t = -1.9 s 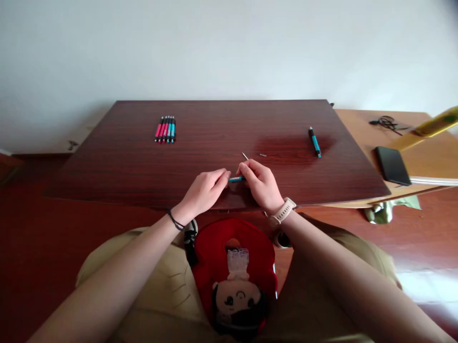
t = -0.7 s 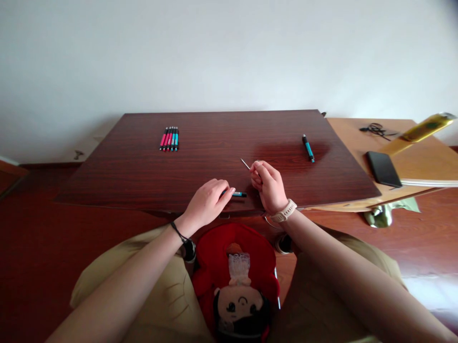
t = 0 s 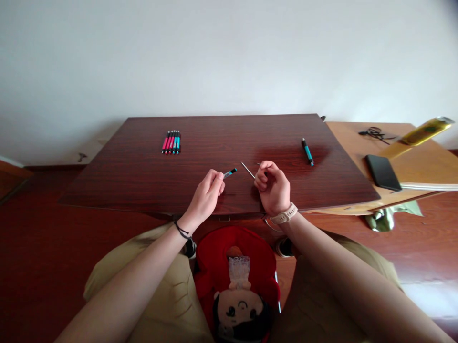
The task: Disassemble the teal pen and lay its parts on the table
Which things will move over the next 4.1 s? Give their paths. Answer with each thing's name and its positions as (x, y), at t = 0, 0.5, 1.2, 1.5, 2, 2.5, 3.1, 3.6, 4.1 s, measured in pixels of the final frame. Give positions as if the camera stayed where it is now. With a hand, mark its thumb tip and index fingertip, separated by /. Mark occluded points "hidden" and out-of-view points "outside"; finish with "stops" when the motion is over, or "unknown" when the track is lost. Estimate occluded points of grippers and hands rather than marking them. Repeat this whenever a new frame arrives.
teal pen barrel: (228, 173) (208, 167) (225, 177) (230, 174) (240, 165) (238, 168) (229, 178) (242, 162) (240, 153)
thin ink refill: (250, 172) (249, 172) (243, 166) (243, 166) (247, 170) (244, 165) hidden hidden hidden
small pen clicker parts: hidden hidden hidden hidden hidden (217, 180) (220, 182) (224, 183) (226, 184)
left hand: (222, 174)/(220, 187) (206, 162)/(209, 178) (229, 173)/(227, 183) (227, 168)/(232, 174) (217, 159)/(227, 168) (201, 159)/(217, 162) (210, 163)/(224, 167) (212, 163)/(228, 167) (217, 164)/(230, 169)
right hand: (266, 168)/(264, 170) (263, 172)/(264, 168) (239, 173)/(240, 176) (242, 169)/(243, 173) (252, 164)/(253, 169) (251, 165)/(251, 170) (229, 177)/(229, 176) (245, 157)/(247, 165) (246, 162)/(245, 163)

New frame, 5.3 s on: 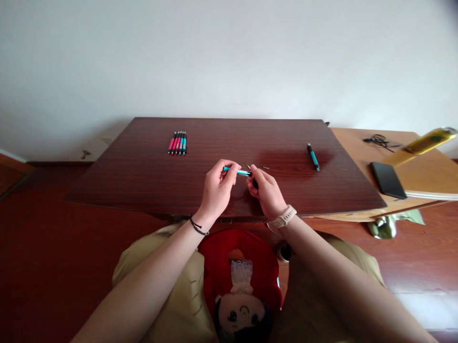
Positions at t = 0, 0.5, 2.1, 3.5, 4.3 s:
teal pen barrel: (238, 171) (242, 175) (223, 166) (234, 165) (273, 161)
thin ink refill: (250, 169) (251, 169) hidden hidden (255, 176)
left hand: (237, 165)/(240, 171) (237, 162)/(232, 186) (223, 160)/(225, 176) (237, 166)/(233, 177) (235, 169)/(234, 172)
right hand: (251, 164)/(251, 182) (255, 166)/(262, 184) unknown

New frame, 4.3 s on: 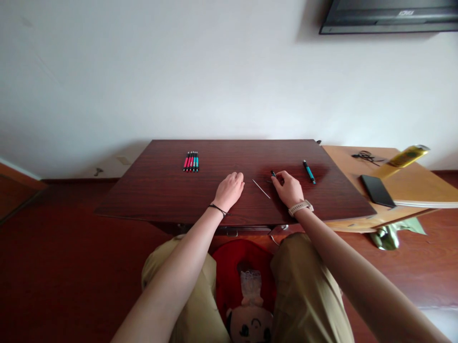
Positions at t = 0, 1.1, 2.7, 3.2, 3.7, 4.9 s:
left hand: (244, 183)/(242, 185) (241, 182)/(241, 179) (338, 288)/(341, 287) (338, 286)/(354, 285) unknown
right hand: (273, 177)/(274, 179) (272, 177)/(274, 177) (169, 277)/(164, 280) (168, 285)/(162, 288) (173, 282)/(174, 281) (174, 279)/(177, 277)

